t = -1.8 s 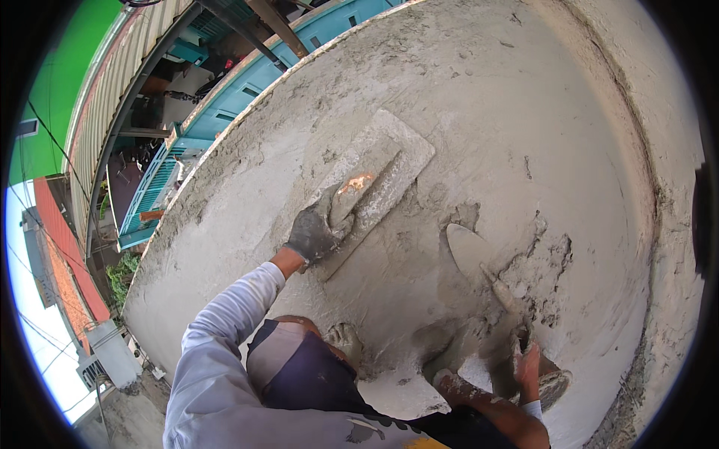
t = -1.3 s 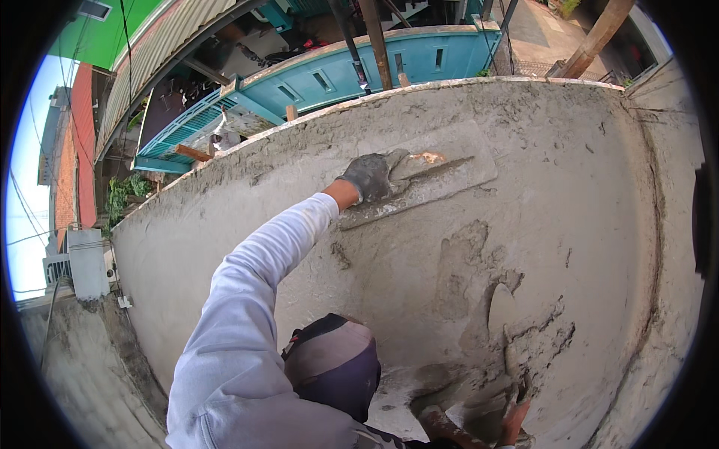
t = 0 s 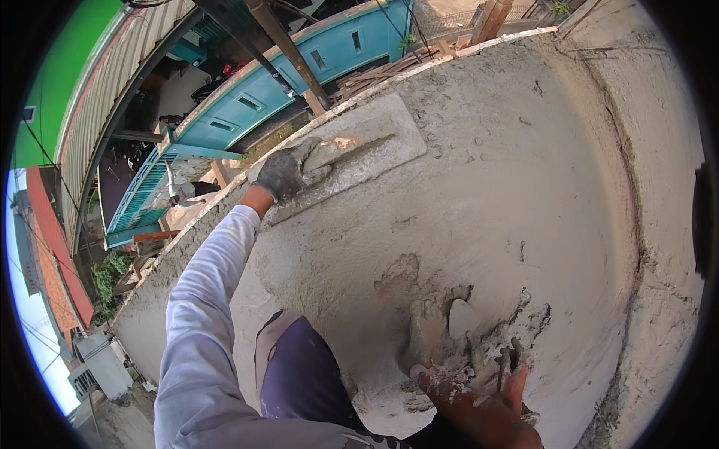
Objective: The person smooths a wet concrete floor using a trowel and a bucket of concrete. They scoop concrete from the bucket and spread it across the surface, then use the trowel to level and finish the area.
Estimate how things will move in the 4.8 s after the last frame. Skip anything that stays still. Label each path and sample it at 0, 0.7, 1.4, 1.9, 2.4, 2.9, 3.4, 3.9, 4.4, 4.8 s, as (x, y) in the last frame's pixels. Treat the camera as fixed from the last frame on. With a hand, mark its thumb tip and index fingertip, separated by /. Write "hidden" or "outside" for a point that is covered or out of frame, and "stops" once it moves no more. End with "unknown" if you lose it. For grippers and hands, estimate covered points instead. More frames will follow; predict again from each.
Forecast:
rectangular concrete float: (343, 155) (409, 108) (409, 133) (423, 144) (502, 121) (389, 98) (359, 194) (286, 254) (406, 257) (280, 260)
left hand: (325, 171)/(318, 133) (383, 117)/(381, 109) (390, 147)/(388, 118) (390, 161)/(396, 122) (478, 129)/(479, 114) (384, 108)/(368, 76) (328, 204)/(331, 169) (282, 273)/(269, 252) (394, 294)/(390, 274) (291, 282)/(279, 273)
right hand: (504, 356)/(513, 342) (503, 349)/(511, 339) (519, 343)/(524, 328) (512, 349)/(516, 336) (511, 350)/(516, 335) (506, 359)/(512, 346) (499, 358)/(510, 343) (494, 362)/(500, 348) (486, 349)/(495, 327) (477, 349)/(489, 324)

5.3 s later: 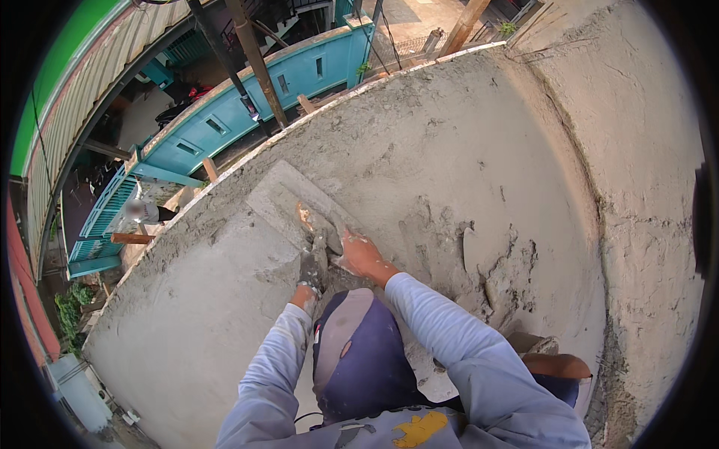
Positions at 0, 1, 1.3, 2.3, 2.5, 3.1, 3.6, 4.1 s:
rectangular concrete float: (309, 213) (531, 201) (527, 195) (460, 181) (456, 181) (359, 274) (481, 239) (409, 325)
pointed trowel with wooden handle: (479, 267) (467, 256) (466, 266) (352, 337) (351, 336) (412, 374) (465, 370) (475, 379)
left hand: (324, 235)/(325, 232) (470, 294)/(471, 290) (482, 300)/(482, 295) (365, 346)/(363, 322) (357, 348)/(353, 327) (407, 397)/(405, 372) (453, 388)/(454, 368) (451, 389)/(445, 377)
right hand: (339, 261)/(342, 224) (539, 208)/(553, 203) (529, 205)/(538, 203) (473, 198)/(489, 178) (461, 193)/(472, 185) (373, 305)/(366, 279) (478, 259)/(485, 256) (413, 355)/(416, 333)

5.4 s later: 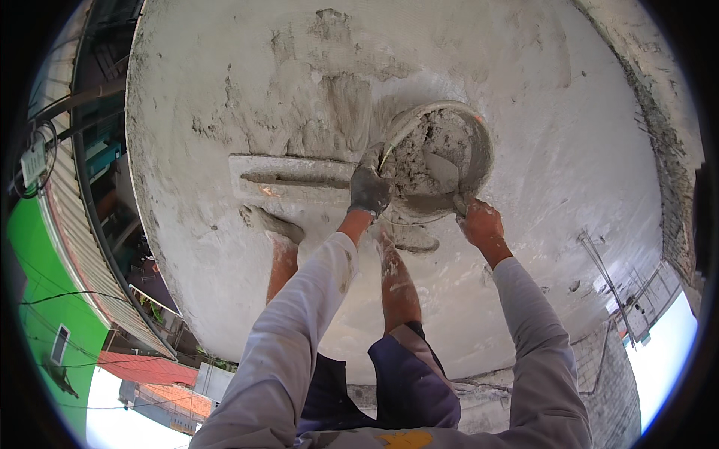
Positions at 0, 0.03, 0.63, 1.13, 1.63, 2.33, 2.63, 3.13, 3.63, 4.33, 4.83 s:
pointed trowel with wooden handle: (448, 182) (451, 182) (445, 223) (446, 227) (409, 210) (447, 202) (457, 175) (469, 177) (433, 214) (449, 194) (348, 116)
left hand: (385, 170)/(381, 169) (390, 175)/(386, 173) (414, 196)/(405, 172) (398, 193)/(396, 175) (362, 206)/(366, 190) (392, 195)/(383, 184) (403, 194)/(394, 179) (394, 195)/(386, 180) (391, 202)/(382, 190) (384, 209)/(376, 184) (392, 202)/(382, 184)
right hand: (464, 218)/(470, 198) (462, 221)/(469, 200) (445, 238)/(450, 215) (444, 247)/(444, 229) (426, 268)/(433, 244) (468, 235)/(469, 214) (465, 211)/(469, 192) (468, 211)/(472, 195) (437, 244)/(436, 222) (449, 247)/(450, 233) (365, 175)/(381, 151)

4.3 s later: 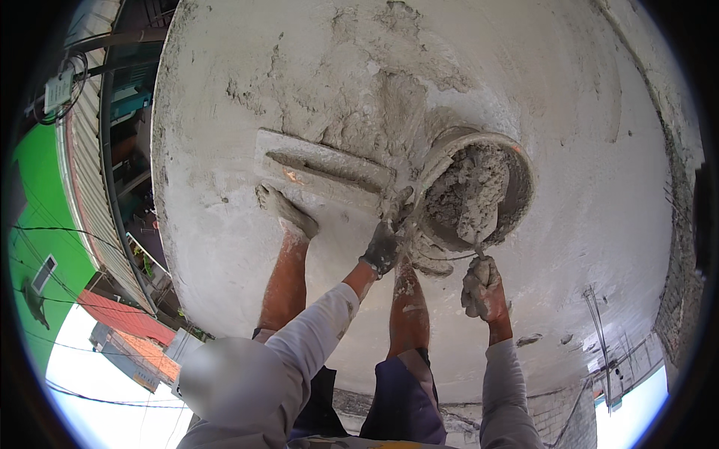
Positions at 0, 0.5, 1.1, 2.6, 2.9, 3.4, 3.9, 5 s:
rectangular concrete float: (325, 172) (325, 172) (325, 172) (325, 172) (300, 187) (332, 164) (391, 15) (388, 16)
pointed trowel with wooden handle: (481, 224) (398, 118) (489, 220) (408, 101) (336, 226) (222, 275) (183, 272) (179, 277)
bucket of concrete: (474, 189) (480, 188) (477, 191) (481, 175) stops
left hand: (411, 225)/(407, 197) (420, 220)/(412, 198) (442, 211)/(434, 188) (363, 223)/(364, 206) (308, 219)/(320, 205) (225, 274)/(238, 267) (189, 271)/(201, 264) (184, 274)/(191, 268)
right hand: (468, 279)/(473, 265) (403, 186)/(425, 164) (495, 245)/(501, 236) (403, 135)/(423, 123) (344, 252)/(351, 220) (337, 197)/(341, 164) (374, 24)/(402, 18) (381, 36)/(390, 2)

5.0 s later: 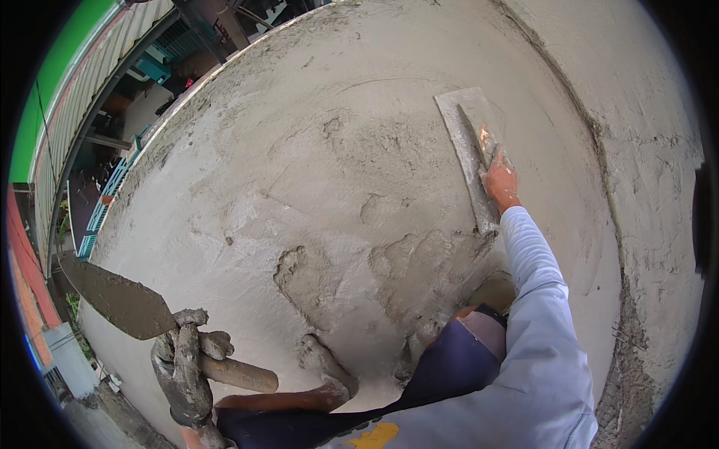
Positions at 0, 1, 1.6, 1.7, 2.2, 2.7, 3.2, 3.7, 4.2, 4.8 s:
rectangular concrete float: (474, 157) (321, 172) (356, 152) (324, 135) (340, 141) (519, 164) (378, 112) (253, 253) (481, 160) (425, 86)
pointed trowel with wooden handle: (163, 326) (143, 346) (145, 374) (141, 371) (150, 370) (152, 375) (146, 377) (137, 380) (151, 370) (149, 390)
left hand: (182, 329)/(192, 323) (167, 351)/(177, 339) (171, 377)/(181, 367) (173, 372)/(183, 360) (186, 365)/(193, 357) (174, 379)/(177, 373) (170, 378)/(179, 372) (181, 370)/(187, 359) (189, 380)/(191, 366) (169, 384)/(176, 377)
right hand: (476, 174)/(495, 150) (331, 189)/(345, 161) (352, 147)/(367, 152) (318, 134)/(337, 134) (362, 155)/(358, 122) (522, 155)/(533, 160) (373, 112)/(392, 103) (258, 263)/(239, 239) (486, 175)/(506, 153) (421, 78)/(436, 77)

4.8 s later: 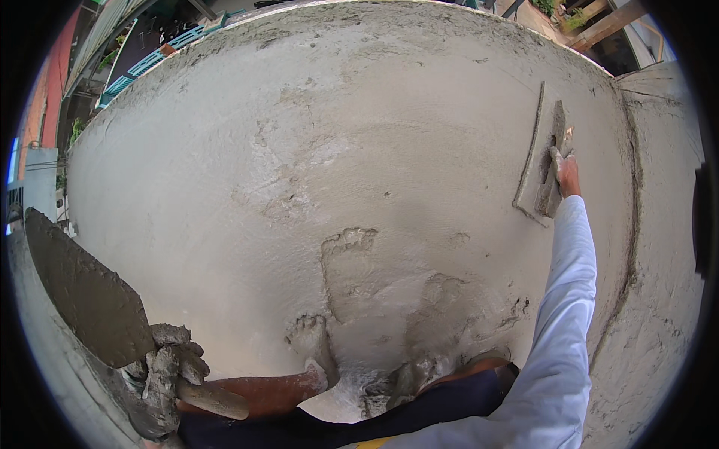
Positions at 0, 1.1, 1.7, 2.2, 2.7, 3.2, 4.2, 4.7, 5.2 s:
rectangular concrete float: (547, 155) (330, 142) (234, 250) (470, 204) (297, 188) (325, 228) (401, 228) (413, 188) (311, 57)
pointed trowel with wooden handle: (126, 333) (115, 341) (111, 335) (126, 313) (179, 329) (223, 379) (232, 385) (202, 331) (113, 296)
left hand: (165, 342)/(172, 325) (136, 360)/(142, 340) (132, 360)/(139, 343) (166, 400)/(161, 362) (201, 397)/(210, 371) (240, 405)/(254, 398) (254, 412)/(262, 404) (214, 363)/(226, 351) (114, 301)/(129, 298)
right hand: (555, 149)/(563, 156) (331, 144)/(344, 107) (249, 274)/(243, 237) (478, 197)/(492, 185) (292, 213)/(314, 192) (322, 274)/(349, 248) (392, 261)/(417, 258) (419, 195)/(429, 189) (309, 55)/(336, 48)

